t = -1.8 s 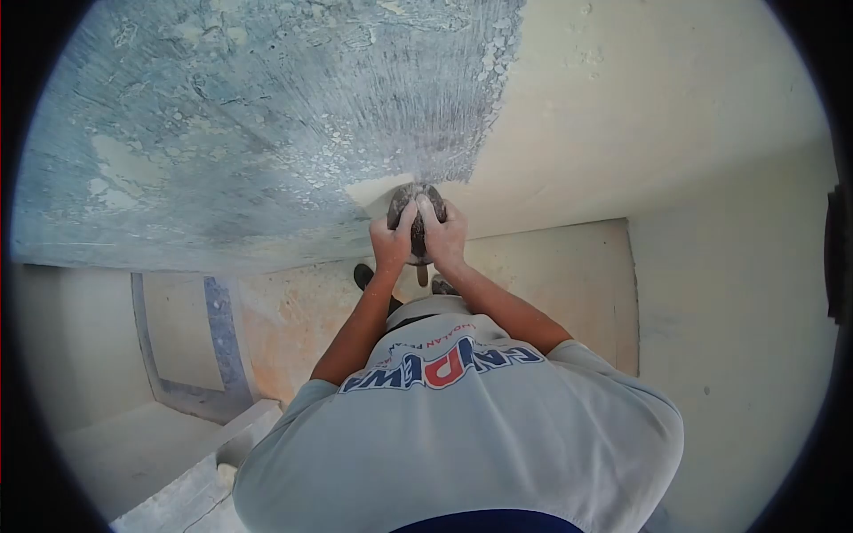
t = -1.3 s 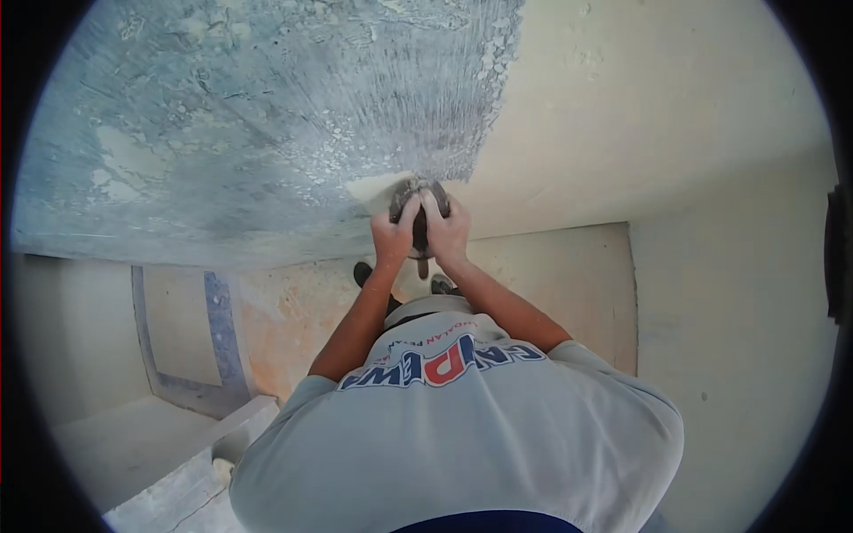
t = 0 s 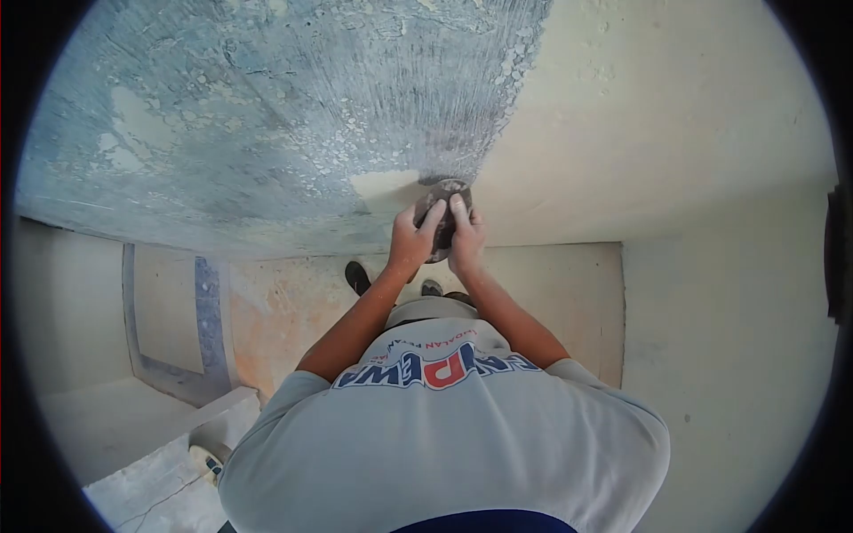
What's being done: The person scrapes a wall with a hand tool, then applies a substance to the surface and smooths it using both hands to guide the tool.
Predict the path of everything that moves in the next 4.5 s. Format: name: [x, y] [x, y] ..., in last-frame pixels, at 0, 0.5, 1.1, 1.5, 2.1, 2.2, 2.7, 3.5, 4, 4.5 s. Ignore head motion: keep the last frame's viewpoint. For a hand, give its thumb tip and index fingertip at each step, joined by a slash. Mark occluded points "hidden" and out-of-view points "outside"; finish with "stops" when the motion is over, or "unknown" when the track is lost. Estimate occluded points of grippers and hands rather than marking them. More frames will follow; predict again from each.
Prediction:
oval metal trowel with wooden handle: [443, 220] [413, 225] [413, 224] [415, 225] [415, 225] [414, 210] [411, 216] [411, 221] stops
left hand: [441, 206]/[439, 204] [408, 210]/[411, 213] [407, 205]/[410, 210] [408, 210]/[411, 212] [410, 203]/[412, 208] [408, 196]/[409, 200] [404, 198]/[405, 203] [404, 201]/[404, 207] stops
right hand: [458, 197]/[449, 197] [418, 205]/[418, 209] [420, 202]/[420, 209] [420, 205]/[421, 213] [422, 199]/[422, 206] [421, 194]/[422, 202] [418, 194]/[418, 199] [416, 196]/[417, 205] stops

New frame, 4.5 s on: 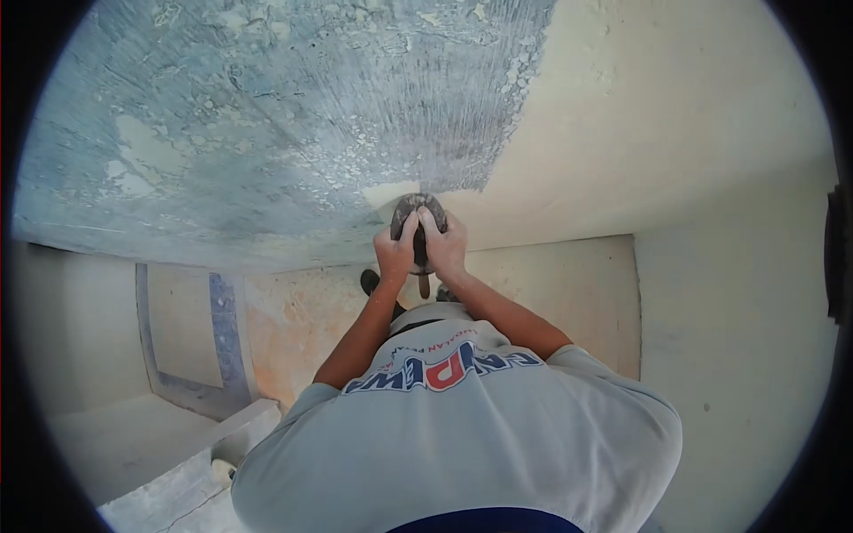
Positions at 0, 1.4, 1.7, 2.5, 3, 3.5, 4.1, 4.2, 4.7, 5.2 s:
oval metal trowel with wooden handle: [420, 233] [416, 230] [417, 229] [421, 221] [420, 221] [422, 224] [436, 216] [443, 233] [489, 262] [466, 258]
left hand: [412, 213]/[412, 217] [410, 214]/[412, 219] [408, 214]/[409, 222] [413, 207]/[413, 216] [411, 209]/[414, 218] [412, 206]/[415, 221] [429, 202]/[429, 213] [437, 214]/[434, 226] [447, 177]/[470, 180] [437, 244]/[448, 249]
right hand: [424, 208]/[425, 215] [421, 207]/[422, 213] [421, 210]/[423, 213] [425, 205]/[428, 214] [427, 203]/[428, 210] [427, 203]/[429, 209] [444, 197]/[445, 202] [449, 209]/[450, 217] [503, 241]/[495, 247] [476, 237]/[472, 240]

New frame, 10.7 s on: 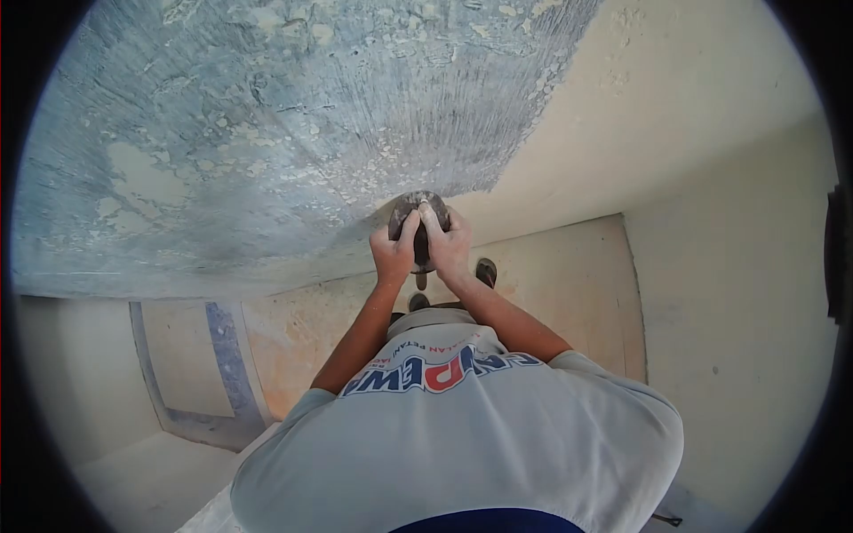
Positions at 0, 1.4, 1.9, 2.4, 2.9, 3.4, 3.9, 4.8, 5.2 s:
oval metal trowel with wooden handle: [420, 231] [419, 228] [422, 247] [475, 253] [430, 265] [393, 301] [440, 363] [469, 363] [402, 356]
left hand: [414, 217]/[414, 225] [413, 213]/[414, 219] [417, 230]/[418, 241] [394, 248]/[402, 259] [431, 301]/[440, 294] [404, 323]/[401, 319] [452, 372]/[458, 376] [476, 381]/[486, 367] [409, 381]/[418, 364]
right hand: [426, 210]/[426, 216] [425, 210]/[427, 216] [425, 224]/[426, 233] [488, 231]/[477, 236] [451, 241]/[437, 250] [513, 315]/[509, 284] [584, 374]/[594, 360] [510, 403]/[502, 385] [408, 377]/[405, 369]

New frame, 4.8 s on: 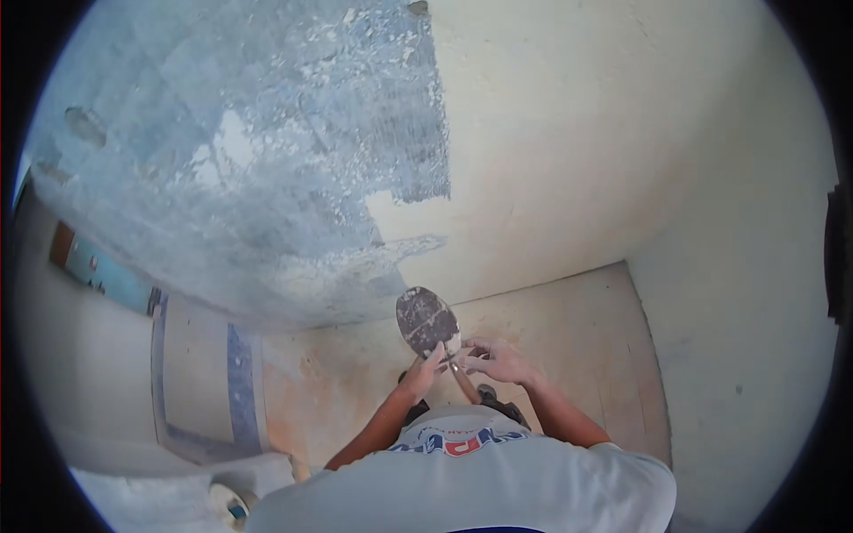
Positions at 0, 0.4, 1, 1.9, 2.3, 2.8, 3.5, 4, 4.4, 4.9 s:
oval metal trowel with wooden handle: [428, 322] [369, 304] [331, 298] [421, 265] [478, 251] [450, 252] [349, 265] [375, 246] [456, 214] [478, 202]
left hand: [436, 344]/[451, 341] [373, 330]/[385, 322] [332, 320]/[343, 325] [411, 262]/[417, 283] [475, 253]/[475, 266] [439, 240]/[445, 256] [333, 247]/[353, 250] [353, 244]/[378, 246] [443, 215]/[435, 216] [507, 203]/[461, 195]
right hand: [463, 358]/[459, 347] [367, 310]/[369, 313] [328, 305]/[340, 314] [428, 266]/[427, 279] [482, 242]/[477, 255] [463, 246]/[455, 256] [344, 285]/[351, 252] [409, 259]/[395, 246] [514, 228]/[495, 213] [534, 219]/[517, 208]

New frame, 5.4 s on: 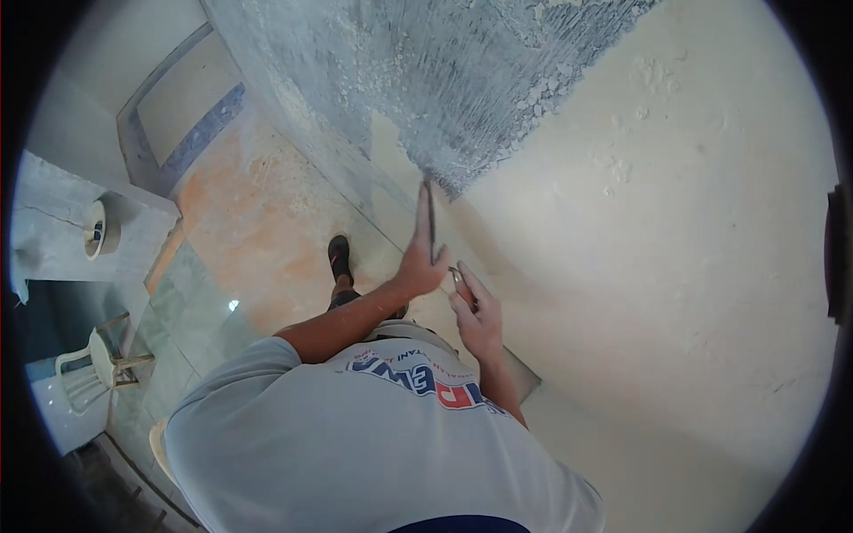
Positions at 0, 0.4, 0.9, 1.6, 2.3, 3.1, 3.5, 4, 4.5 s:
oval metal trowel with wooden handle: [432, 224] [430, 221] [449, 243] [446, 241] [410, 208] [373, 263] [271, 257] [251, 215] [331, 184]
left hand: [443, 247]/[421, 191] [444, 251]/[425, 190] [452, 270]/[438, 204] [452, 273]/[439, 208] [424, 241]/[396, 176] [355, 221]/[381, 229] [266, 217]/[284, 224] [242, 201]/[266, 203] [335, 169]/[345, 169]
right hand: [456, 298]/[462, 270] [450, 298]/[459, 268] [456, 322]/[463, 298] [455, 318]/[460, 293] [435, 282]/[438, 254] [379, 330]/[378, 314] [247, 273]/[262, 274] [245, 228]/[264, 219] [344, 173]/[342, 178]

